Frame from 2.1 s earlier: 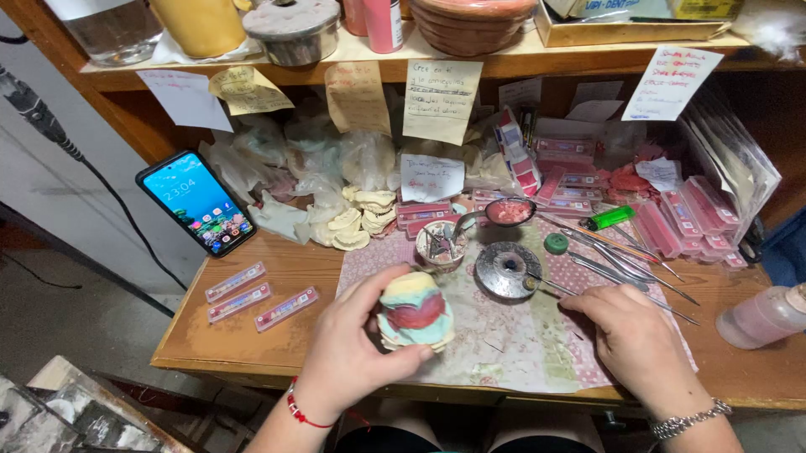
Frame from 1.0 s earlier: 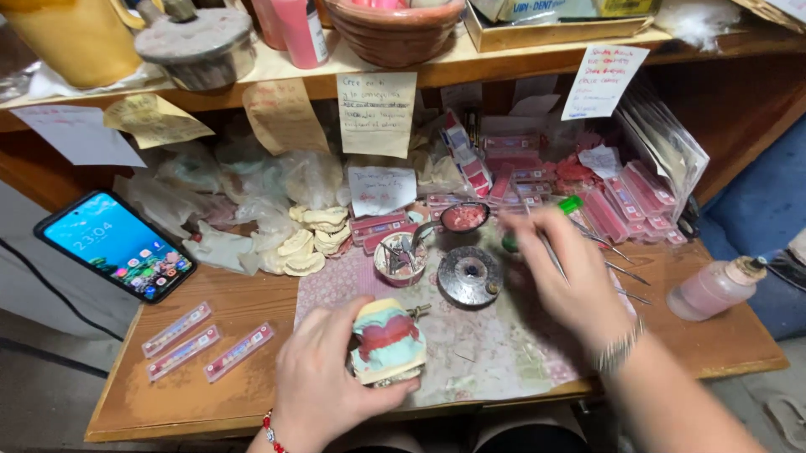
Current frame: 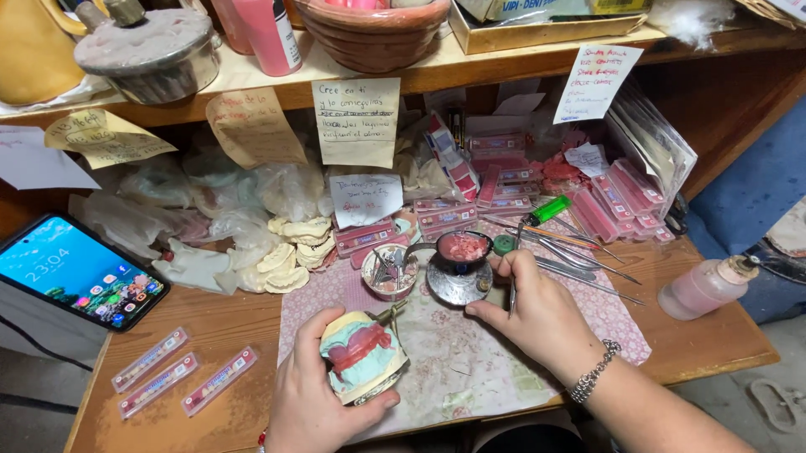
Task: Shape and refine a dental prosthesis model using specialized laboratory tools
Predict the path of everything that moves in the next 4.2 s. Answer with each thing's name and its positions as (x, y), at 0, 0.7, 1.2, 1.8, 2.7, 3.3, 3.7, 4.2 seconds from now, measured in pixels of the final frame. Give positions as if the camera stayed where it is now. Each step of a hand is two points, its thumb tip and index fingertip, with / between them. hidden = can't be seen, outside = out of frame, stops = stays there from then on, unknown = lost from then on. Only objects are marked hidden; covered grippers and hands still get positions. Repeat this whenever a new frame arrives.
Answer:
dental plaster model with red wax on articulator: (361, 356) (379, 367) (403, 367) stops
metal wax spatula: (515, 267) (534, 276) (532, 280) stops
left hand: (392, 399)/(336, 313) (394, 414)/(362, 319) (412, 409)/(393, 318) (410, 408)/(391, 318) (423, 401)/(386, 317) (422, 399)/(389, 317) stops
right hand: (470, 313)/(506, 276) (514, 270)/(498, 265) (530, 270)/(509, 269) stops

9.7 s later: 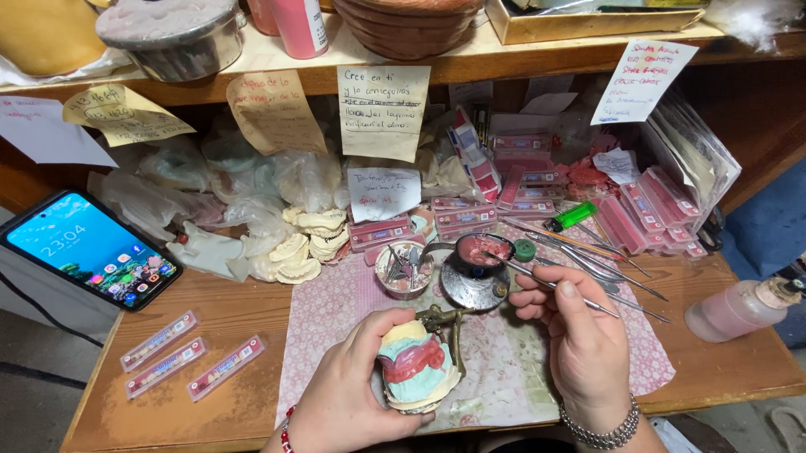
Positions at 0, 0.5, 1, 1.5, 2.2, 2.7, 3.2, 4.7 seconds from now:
metal wax spatula: (554, 286) (553, 290) (554, 290) (556, 289) (556, 289) (556, 288) (555, 285) (535, 369)
left hand: (423, 415)/(410, 315) (423, 416)/(410, 316) (423, 416)/(410, 315) (423, 416)/(411, 317) (425, 416)/(410, 316) (424, 415)/(411, 314) (425, 414)/(411, 316) (419, 432)/(412, 327)
right hand: (562, 283)/(538, 273) (564, 287)/(539, 278) (563, 287)/(539, 279) (567, 288)/(542, 277) (563, 286)/(540, 278) (565, 285)/(541, 276) (564, 283)/(541, 275) (536, 367)/(527, 373)

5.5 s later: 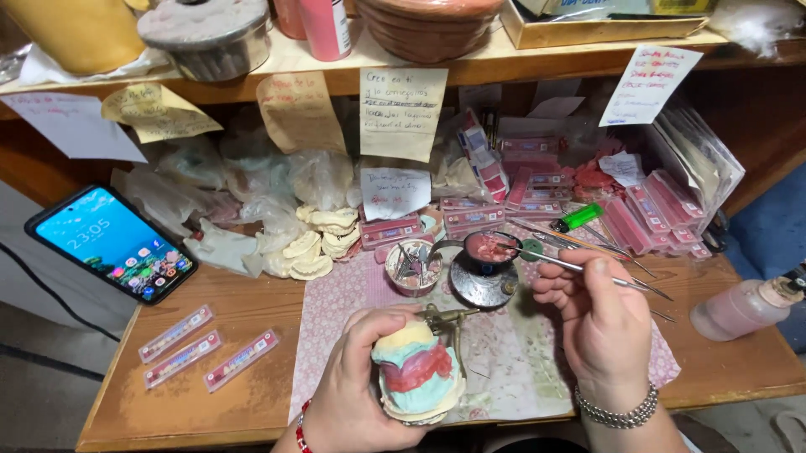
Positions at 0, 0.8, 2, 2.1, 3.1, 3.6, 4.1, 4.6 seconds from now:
dental plaster model with red wax on articulator: (417, 370) (427, 354) stops
metal wax spatula: (573, 267) (562, 280) stops
left hand: (440, 410)/(401, 325) (458, 406)/(410, 315) (451, 406)/(414, 304) (448, 405)/(415, 304) (444, 399)/(417, 311) (442, 396)/(414, 310) (443, 400)/(415, 312) (445, 403)/(418, 312)
right hand: (597, 260)/(565, 258) (558, 269)/(538, 270) (564, 272)/(542, 270) (564, 272)/(542, 271) (568, 271)/(547, 266) (568, 274)/(547, 270) stops

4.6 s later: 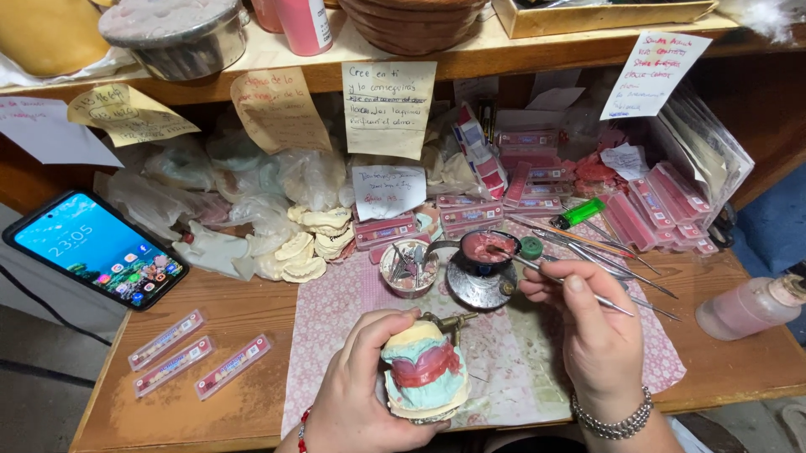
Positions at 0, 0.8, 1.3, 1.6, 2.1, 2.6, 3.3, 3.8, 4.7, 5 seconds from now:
dental plaster model with red wax on articulator: (423, 369) (422, 391) (423, 390) (419, 386) (422, 378) (424, 378) (419, 384) (421, 382) (423, 364) (431, 364)
metal wax spatula: (563, 282) (526, 369) (536, 372) (580, 269) (569, 279) (562, 278) (523, 368) (537, 363) (573, 283) (569, 295)
left hand: (440, 413)/(410, 319) outside/(416, 336) outside/(416, 336) (438, 440)/(411, 336) (446, 441)/(408, 328) (448, 438)/(409, 329) (443, 446)/(404, 335) (443, 441)/(405, 336) (452, 415)/(407, 320) (460, 418)/(413, 325)
right hand: (572, 279)/(549, 269) (529, 373)/(510, 369) (541, 376)/(520, 376) (590, 260)/(565, 255) (573, 268)/(553, 267) (568, 272)/(549, 268) (532, 373)/(508, 368) (547, 365)/(523, 364) (581, 273)/(554, 269) (572, 283)/(551, 286)

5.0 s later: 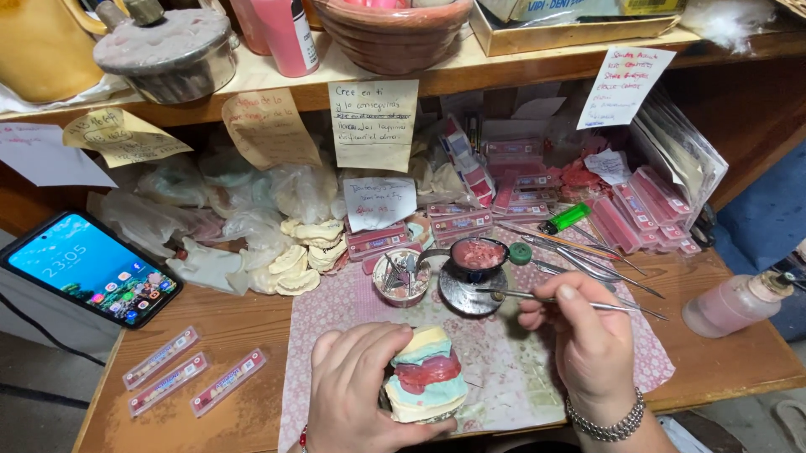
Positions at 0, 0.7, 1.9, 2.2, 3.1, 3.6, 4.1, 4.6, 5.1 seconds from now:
metal wax spatula: (559, 299) (551, 289) (551, 289) (552, 291) (553, 291) (561, 326) (508, 427) (576, 280) (559, 285)
left hand: (456, 427)/(406, 336) (449, 416)/(421, 327) (453, 429)/(421, 333) (452, 427)/(419, 333) (452, 428)/(419, 334) (448, 426)/(419, 335) (443, 435)/(417, 337) (451, 431)/(417, 341) (454, 424)/(406, 328)
right hand: (562, 288)/(542, 292) (549, 279)/(525, 279) (555, 283)/(536, 278) (555, 285)/(535, 279) (557, 283)/(537, 279) (571, 323)/(544, 317) (503, 435)/(488, 424) (585, 278)/(570, 270) (564, 277)/(542, 273)

